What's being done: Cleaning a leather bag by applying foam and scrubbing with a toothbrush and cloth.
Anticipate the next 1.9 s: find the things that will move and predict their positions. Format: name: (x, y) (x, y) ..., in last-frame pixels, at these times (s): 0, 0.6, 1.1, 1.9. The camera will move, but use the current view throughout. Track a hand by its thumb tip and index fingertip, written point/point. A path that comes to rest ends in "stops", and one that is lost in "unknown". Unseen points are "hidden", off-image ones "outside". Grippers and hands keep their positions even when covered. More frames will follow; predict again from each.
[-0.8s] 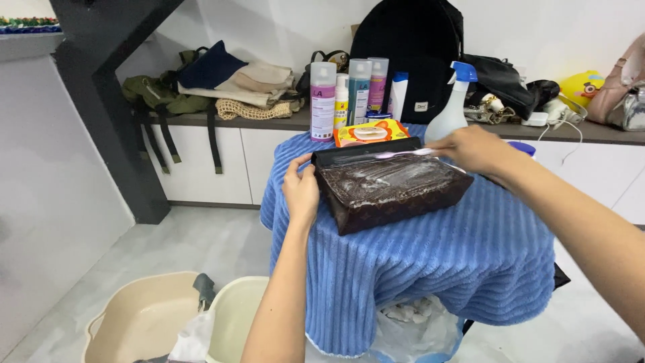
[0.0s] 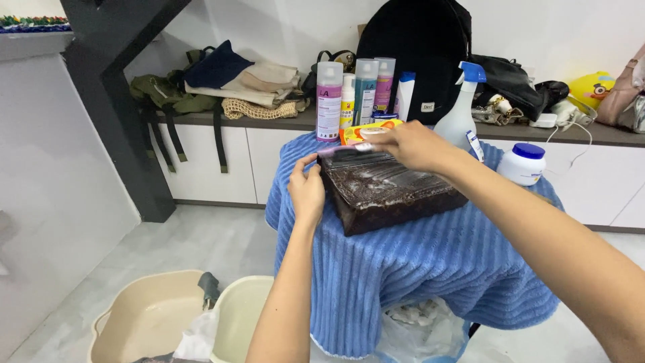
pink and white toothbrush: (360, 147) (369, 152) (378, 142) (395, 157)
right hand: (379, 149)/(370, 147) (389, 154)/(381, 151) (396, 146)/(391, 142) (409, 167)/(404, 163)

